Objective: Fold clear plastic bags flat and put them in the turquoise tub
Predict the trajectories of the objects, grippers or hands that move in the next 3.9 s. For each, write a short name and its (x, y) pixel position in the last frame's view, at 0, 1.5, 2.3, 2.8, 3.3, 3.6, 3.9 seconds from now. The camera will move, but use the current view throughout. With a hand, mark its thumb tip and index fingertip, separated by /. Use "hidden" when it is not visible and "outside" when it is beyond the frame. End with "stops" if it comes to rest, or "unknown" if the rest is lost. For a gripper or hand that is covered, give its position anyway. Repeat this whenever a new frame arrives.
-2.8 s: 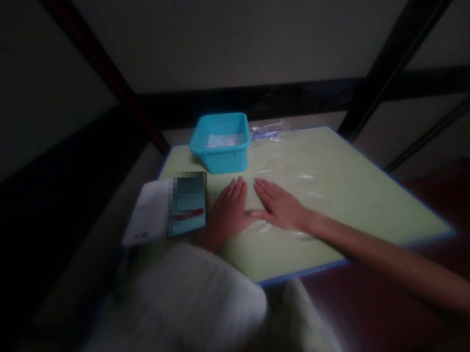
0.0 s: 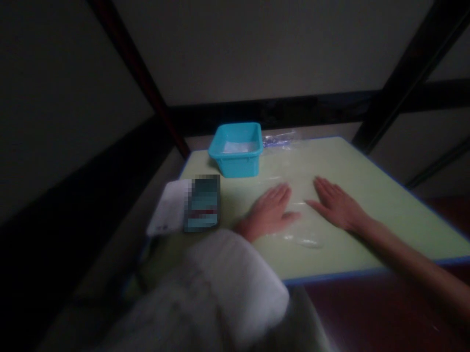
clear plastic bag: (295, 210) (290, 207) (291, 203) (292, 205) (289, 206) (287, 204) (283, 204)
left hand: (298, 216)/(290, 191) (269, 220)/(263, 194) (267, 221)/(262, 192) (260, 220)/(262, 190) (254, 243)/(262, 216) (254, 242)/(260, 211) (252, 232)/(255, 205)
right hand: (308, 204)/(313, 181) (296, 251)/(293, 206) (319, 296)/(301, 238) (326, 261)/(309, 251) (322, 251)/(317, 253) (315, 216)/(311, 219) (308, 201)/(304, 194)

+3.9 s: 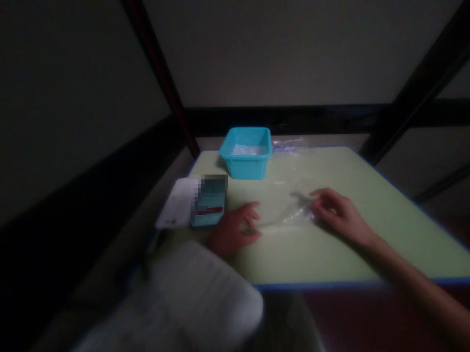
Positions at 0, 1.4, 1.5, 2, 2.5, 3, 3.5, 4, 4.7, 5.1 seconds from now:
left hand: (256, 233)/(261, 206) (313, 246)/(295, 212) (308, 247)/(292, 213) (273, 244)/(265, 215) (269, 239)/(256, 209) (311, 241)/(291, 211) (285, 242)/(276, 212) (272, 241)/(265, 211) stops
right hand: (314, 206)/(310, 199) (297, 228)/(288, 205) (298, 228)/(289, 204) (298, 228)/(290, 203) (297, 227)/(292, 201) (296, 227)/(289, 204) (296, 229)/(290, 203) stops

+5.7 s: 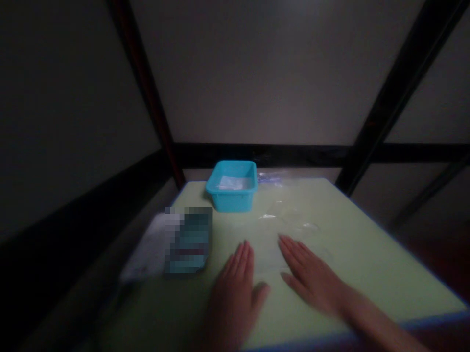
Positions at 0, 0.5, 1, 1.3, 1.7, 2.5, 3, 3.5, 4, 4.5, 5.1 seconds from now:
clear plastic bag: (273, 243) (274, 246) (278, 247) (281, 244) (280, 246) (281, 244) (282, 247) (283, 249) (280, 250) (282, 250) (285, 248)
left hand: (263, 285)/(255, 252) (263, 299)/(256, 261) (261, 296)/(254, 251) (285, 263)/(282, 232) (269, 236)/(277, 226) (267, 234)/(272, 221) (265, 232)/(265, 214) (269, 237)/(271, 220) (273, 243)/(272, 225) (278, 242)/(277, 225) (277, 243)/(276, 226)
right hand: (284, 278)/(279, 243) (290, 287)/(284, 250) (320, 255)/(312, 226) (293, 205)/(290, 205) (282, 205)/(284, 207) (282, 199)/(285, 202) (292, 222)/(288, 215) (288, 225)/(280, 214) (281, 258)/(277, 225) (281, 257)/(277, 224) (296, 242)/(297, 217)

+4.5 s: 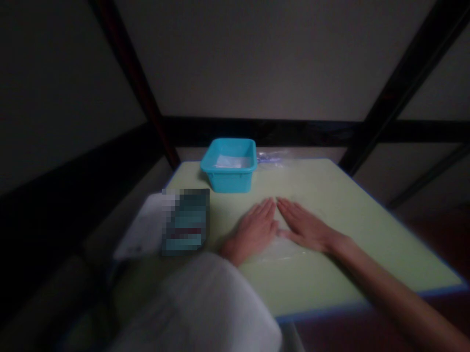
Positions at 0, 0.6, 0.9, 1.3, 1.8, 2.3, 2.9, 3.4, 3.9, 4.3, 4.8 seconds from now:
clear plastic bag: (281, 230) (284, 228) (283, 229) (282, 229) (274, 229) (278, 230) (271, 230) (275, 229) (277, 228) (279, 229) (274, 228)
left hand: (276, 222)/(276, 206) (276, 223)/(275, 207) (276, 223)/(275, 207) (275, 223)/(275, 207) (253, 217)/(251, 201) (282, 231)/(272, 212) (250, 232)/(244, 215) (248, 232)/(243, 215) (273, 232)/(265, 208) (289, 233)/(276, 209) (251, 230)/(242, 209)
right hand: (279, 236)/(276, 205) (295, 222)/(296, 198) (290, 221)/(291, 194) (277, 234)/(275, 202) (276, 234)/(275, 203) (278, 234)/(276, 204) (277, 233)/(276, 203) (290, 222)/(288, 195) (284, 240)/(276, 209) (284, 238)/(276, 210) unknown

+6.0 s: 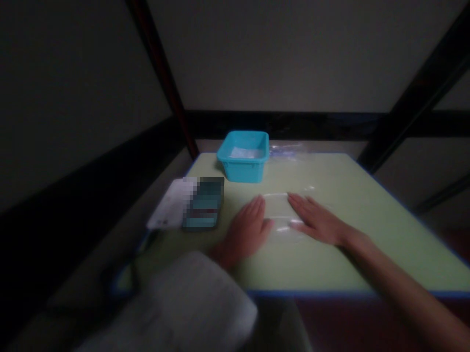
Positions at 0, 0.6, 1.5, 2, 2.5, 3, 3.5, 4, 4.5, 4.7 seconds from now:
left hand: (271, 222)/(266, 203) (295, 222)/(286, 199) (265, 222)/(259, 204) (287, 222)/(276, 199) (291, 223)/(280, 203) (262, 220)/(256, 204) (291, 220)/(279, 198) (291, 221)/(281, 202) (272, 222)/(269, 204) (267, 221)/(263, 203)

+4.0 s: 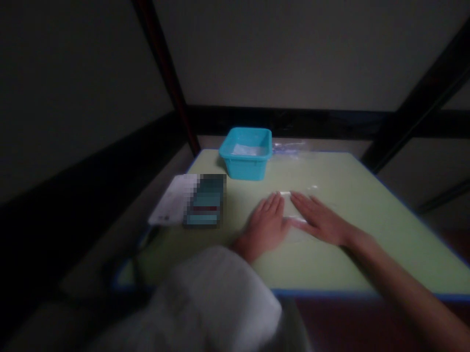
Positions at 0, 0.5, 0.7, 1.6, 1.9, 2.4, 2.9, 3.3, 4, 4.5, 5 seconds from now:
left hand: (293, 219)/(283, 199) (274, 219)/(271, 201) (269, 218)/(265, 201) (291, 221)/(280, 200) (273, 219)/(266, 200) (279, 217)/(269, 196) (297, 220)/(286, 199) (278, 219)/(272, 200) (278, 221)/(272, 200) (279, 222)/(270, 198) (280, 219)/(268, 195)

